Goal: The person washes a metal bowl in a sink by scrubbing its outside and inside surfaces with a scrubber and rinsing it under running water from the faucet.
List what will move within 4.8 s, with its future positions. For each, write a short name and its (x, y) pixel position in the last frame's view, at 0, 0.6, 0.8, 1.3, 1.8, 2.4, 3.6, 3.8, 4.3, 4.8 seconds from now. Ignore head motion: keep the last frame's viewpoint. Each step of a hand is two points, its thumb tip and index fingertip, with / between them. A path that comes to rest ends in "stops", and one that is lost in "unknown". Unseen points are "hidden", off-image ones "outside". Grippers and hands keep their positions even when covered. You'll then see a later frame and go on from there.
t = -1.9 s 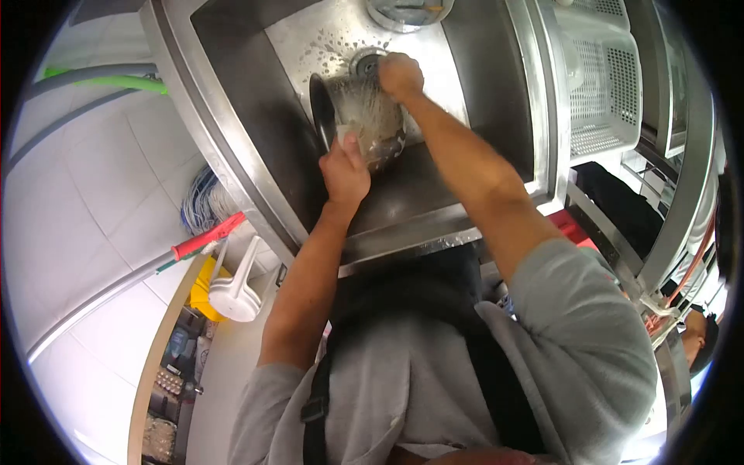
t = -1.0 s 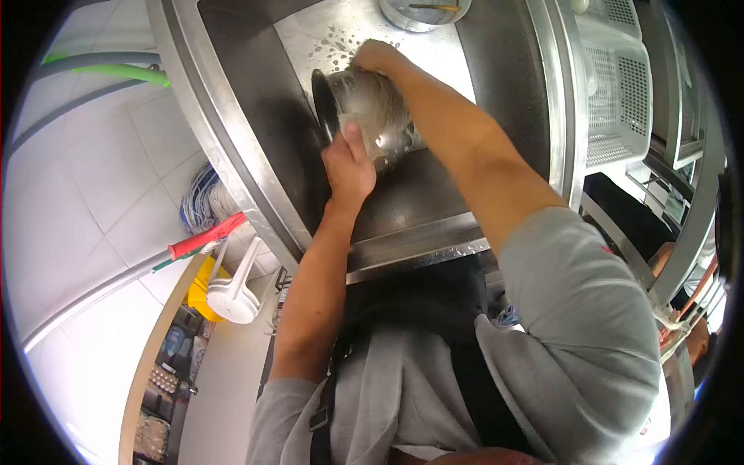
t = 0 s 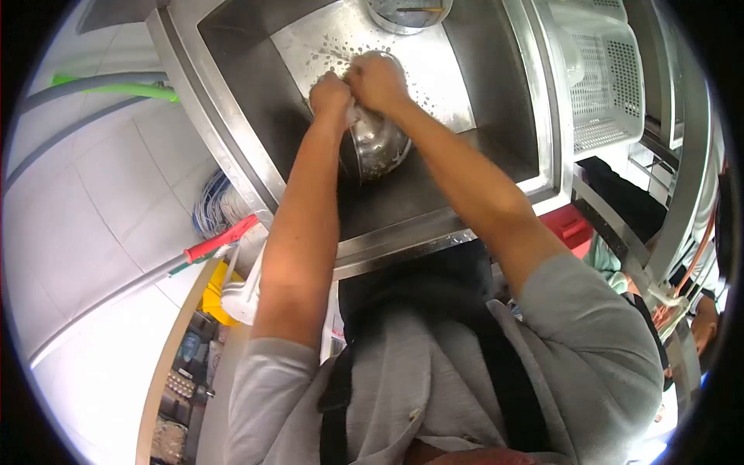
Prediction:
beige cloth: (348, 112) (344, 112) (347, 104) (353, 95) (349, 90) (363, 128) (350, 116) (353, 96) (358, 119) (365, 146)
left hand: (328, 67)/(344, 83) (342, 113)/(349, 121) (346, 106)/(353, 114) (354, 90)/(350, 104) (342, 85)/(349, 100) (362, 134)/(363, 139) (347, 117)/(350, 124) (331, 84)/(354, 99) (361, 117)/(360, 132) (364, 149)/(361, 165)
right hand: (356, 77)/(358, 75) (344, 83)/(348, 78) (363, 79)/(363, 74) (368, 85)/(371, 79) (371, 84)/(375, 83) (370, 72)/(374, 74) (341, 76)/(346, 71) (379, 93)/(381, 90) (360, 82)/(362, 77) (353, 71)/(356, 68)

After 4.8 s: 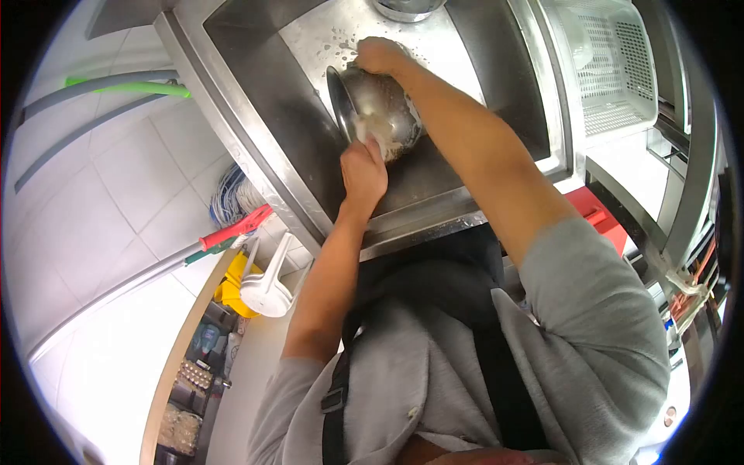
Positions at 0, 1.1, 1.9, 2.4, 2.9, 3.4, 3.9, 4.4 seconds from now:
stainless steel bowl: (375, 112) (384, 97) (387, 105) (382, 98) (377, 102) (376, 96) (377, 104) (381, 104)
beige cloth: (373, 130) (337, 109) (345, 105) (332, 102) (331, 111) (335, 122) (341, 96) (336, 125)
dark blue scouring pad: hidden hidden hidden hidden hidden (438, 106) (424, 77) (404, 41)
left hand: (371, 133)/(370, 150) (325, 98)/(343, 102) (338, 102)/(344, 109) (320, 93)/(330, 104) (319, 106)/(329, 96) (313, 112)/(332, 105) (327, 74)/(346, 91) (318, 107)/(342, 110)
right hand: (360, 59)/(364, 56) (420, 68)/(423, 64) (370, 53)/(375, 50) (374, 61)/(380, 54) (340, 69)/(343, 58) (423, 77)/(422, 79) (327, 74)/(333, 68) (405, 37)/(407, 42)

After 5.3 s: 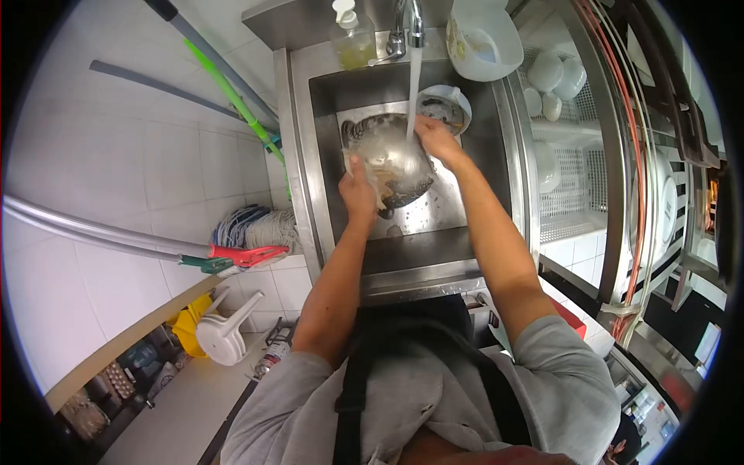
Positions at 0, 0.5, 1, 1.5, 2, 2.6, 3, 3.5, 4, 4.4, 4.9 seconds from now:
stainless steel bowl: (389, 160) (387, 147) (408, 181) (394, 161) (398, 181) (408, 164) (389, 154) (396, 157) (409, 176) (418, 190) (405, 203)
beige cloth: (365, 174) (366, 172) (381, 211) (374, 206) (362, 190) (344, 163) (353, 177) (382, 211) (340, 186) (432, 115) (393, 176)
left hand: (352, 156)/(370, 162) (337, 156)/(358, 154) (367, 186)/(379, 200) (346, 187)/(365, 175) (357, 179)/(378, 173) (352, 147)/(355, 158) (340, 150)/(350, 165) (343, 182)/(367, 172) (351, 177)/(350, 178) (440, 123)/(430, 115) (410, 180)/(400, 180)
right hand: (414, 119)/(414, 118) (428, 137)/(437, 122) (400, 138)/(399, 141) (445, 157)/(450, 157) (439, 147)/(434, 161) (446, 131)/(437, 141) (421, 105)/(408, 105) (446, 122)/(433, 134) (452, 161)/(439, 166) (452, 160)/(450, 167) (418, 158)/(421, 159)

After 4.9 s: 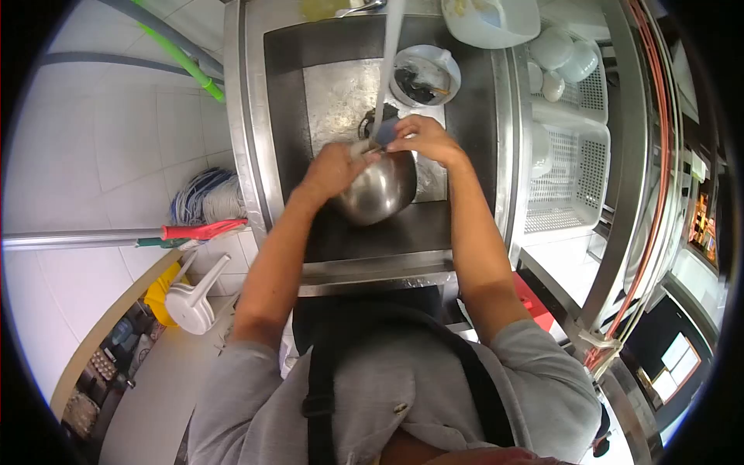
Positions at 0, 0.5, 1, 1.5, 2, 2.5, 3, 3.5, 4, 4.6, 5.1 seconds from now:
stainless steel bowl: (372, 183) (375, 178) (376, 179) (370, 176) (365, 173) (370, 176) (364, 178) (363, 179) (360, 177) (349, 165) (367, 159)
beige cloth: (359, 150) (348, 170) (343, 173) (335, 174) (340, 177) (336, 170) (346, 170) (347, 171) (347, 163) (343, 161) (319, 160)
white plastic pitcher: (424, 76) (419, 102) (420, 82) stops
light blue and black scrubber: hidden hidden (418, 91) (404, 85) (410, 81) (412, 82) (475, 5) outside outside (369, 135) (383, 110)
left hand: (378, 157)/(367, 154) (364, 170)/(353, 180) (362, 170)/(353, 182) (354, 168)/(348, 183) (356, 172)/(352, 185) (352, 166)/(346, 174) (364, 170)/(357, 170) (365, 170)/(357, 169) (360, 163)/(352, 163) (351, 155)/(351, 164) (327, 150)/(328, 154)
right hand: (391, 130)/(395, 128) (424, 126)/(422, 119) (423, 118)/(413, 115) (411, 81)/(416, 79) (408, 74)/(411, 73) (417, 104)/(417, 92) (473, 7)/outside outside outside (359, 147)/(367, 128) (373, 108)/(374, 99)

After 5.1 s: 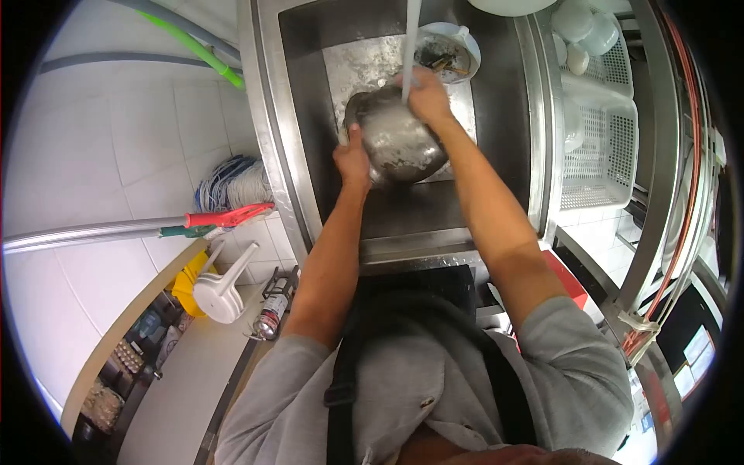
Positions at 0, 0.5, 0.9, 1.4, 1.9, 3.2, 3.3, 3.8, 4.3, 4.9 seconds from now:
stainless steel bowl: (395, 135) (397, 144) (402, 142) stops
light blue and black scrubber: (409, 84) (404, 120) (455, 109) (467, 99) (421, 137) (430, 101) (444, 88) (439, 127) (405, 135) (447, 98)
right hand: (398, 81)/(399, 73) (406, 124)/(408, 108) (443, 119)/(457, 98) (456, 105)/(453, 95) (413, 146)/(422, 120) (418, 101)/(420, 98) (438, 88)/(448, 85) (435, 140)/(442, 116) (408, 139)/(399, 122) (445, 103)/(451, 95)

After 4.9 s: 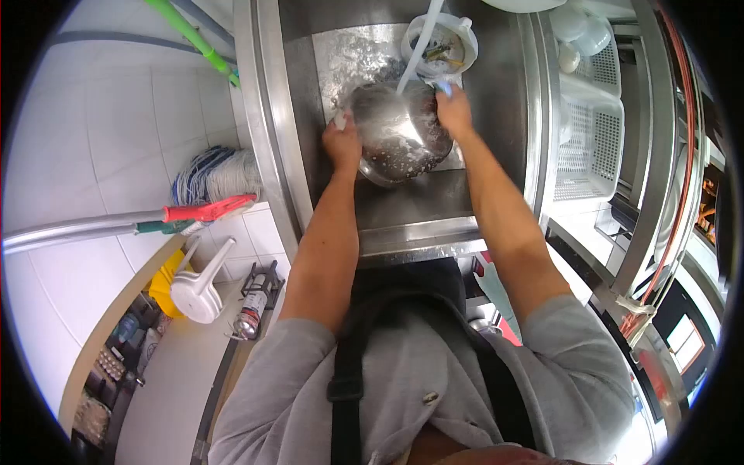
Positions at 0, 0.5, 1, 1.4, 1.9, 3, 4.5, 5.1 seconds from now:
stainless steel bowl: (398, 131) (390, 140) (390, 137) (377, 103) (382, 117) (382, 123) (398, 145) (414, 142)
beige cloth: (341, 120) (348, 115) (343, 116) (330, 91) (329, 124) (328, 132) (375, 127) (380, 153)
light blue and black scrubber: (442, 88) (362, 27) outside outside (410, 75) (424, 76) (390, 100) (393, 82)
left hand: (349, 111)/(345, 118) (359, 109)/(354, 115) (356, 107)/(355, 116) (340, 82)/(342, 91) (333, 111)/(342, 118) (333, 118)/(339, 125) (387, 123)/(381, 130) (395, 147)/(387, 154)
right hand: (440, 93)/(445, 85) (365, 39)/(363, 5) outside outside (408, 80)/(412, 65) (422, 86)/(424, 72) (400, 104)/(399, 89) (390, 85)/(387, 82)

